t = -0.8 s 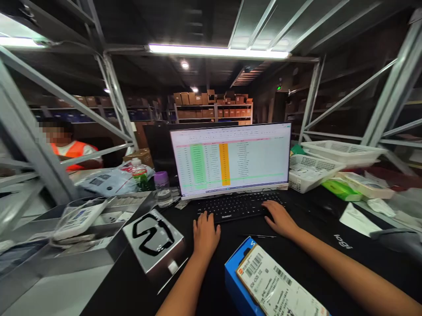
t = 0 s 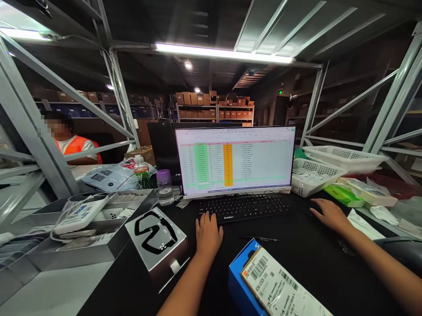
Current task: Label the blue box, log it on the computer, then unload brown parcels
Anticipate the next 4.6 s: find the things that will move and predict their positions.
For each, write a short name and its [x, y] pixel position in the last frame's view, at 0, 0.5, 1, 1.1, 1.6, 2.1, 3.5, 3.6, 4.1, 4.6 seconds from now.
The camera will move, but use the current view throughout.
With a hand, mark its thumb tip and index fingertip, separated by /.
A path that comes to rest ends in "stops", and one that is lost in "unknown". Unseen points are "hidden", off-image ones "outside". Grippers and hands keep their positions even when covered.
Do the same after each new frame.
right hand: [309, 208]/[308, 202] [319, 212]/[315, 203] stops

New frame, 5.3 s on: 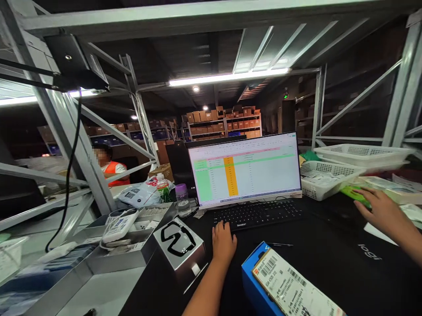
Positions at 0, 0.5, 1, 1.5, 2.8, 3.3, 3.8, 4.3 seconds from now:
gray barcode scanner: hidden hidden outside [381, 291] hidden hidden hidden hidden
blue box with shipping label: [285, 285] [285, 285] [285, 285] [290, 312] [289, 290] [281, 286] [274, 269] [299, 286]
black computer mouse: [343, 216] [343, 216] [343, 216] [343, 216] [343, 216] [343, 216] [352, 209] [343, 211]
left hand: [231, 236]/[228, 224] [230, 235]/[228, 224] [237, 229]/[234, 220] [270, 235]/[265, 235] [263, 242]/[258, 237] [241, 234]/[235, 225] [258, 251]/[273, 246] [230, 228]/[226, 223]

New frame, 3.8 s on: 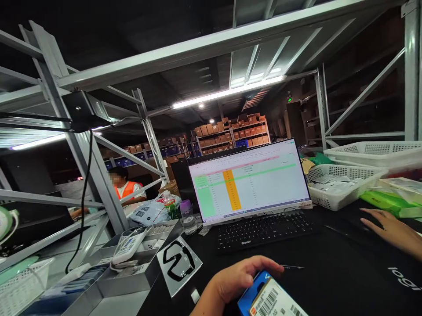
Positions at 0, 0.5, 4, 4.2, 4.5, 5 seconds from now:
black computer mouse: [371, 222] [359, 225] [363, 230] [363, 230] [367, 221] [360, 224]
left hand: [250, 278]/[273, 271] [232, 247]/[228, 240] [241, 255]/[236, 240] [235, 252]/[229, 240] [236, 255]/[230, 242] [236, 256]/[231, 243]
right hand: [360, 219]/[356, 212] [355, 230]/[347, 221] unknown

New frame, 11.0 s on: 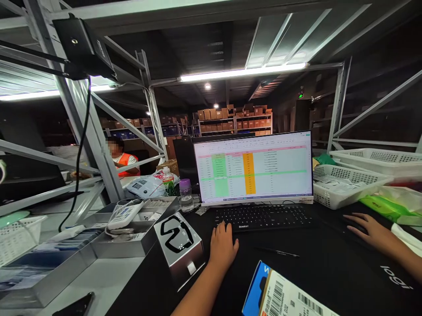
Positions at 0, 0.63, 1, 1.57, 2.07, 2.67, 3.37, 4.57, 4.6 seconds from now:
gray barcode scanner: outside outside outside [354, 298] [403, 267] [397, 290] stops
silver box with black emblem: [179, 244] [179, 244] [179, 244] [179, 244] [179, 244] [179, 244] [176, 240] [190, 240] [191, 241]
black computer mouse: [355, 224] [365, 228] [365, 228] [365, 228] [365, 228] [365, 228] [368, 229] [361, 225] [360, 225]
left hand: [233, 239]/[229, 225] [233, 237]/[229, 223] [233, 238]/[231, 224] [233, 238]/[230, 225] [234, 240]/[231, 225] [216, 211]/[211, 205] [168, 219]/[153, 223] [183, 205]/[170, 208] [185, 205]/[172, 207]

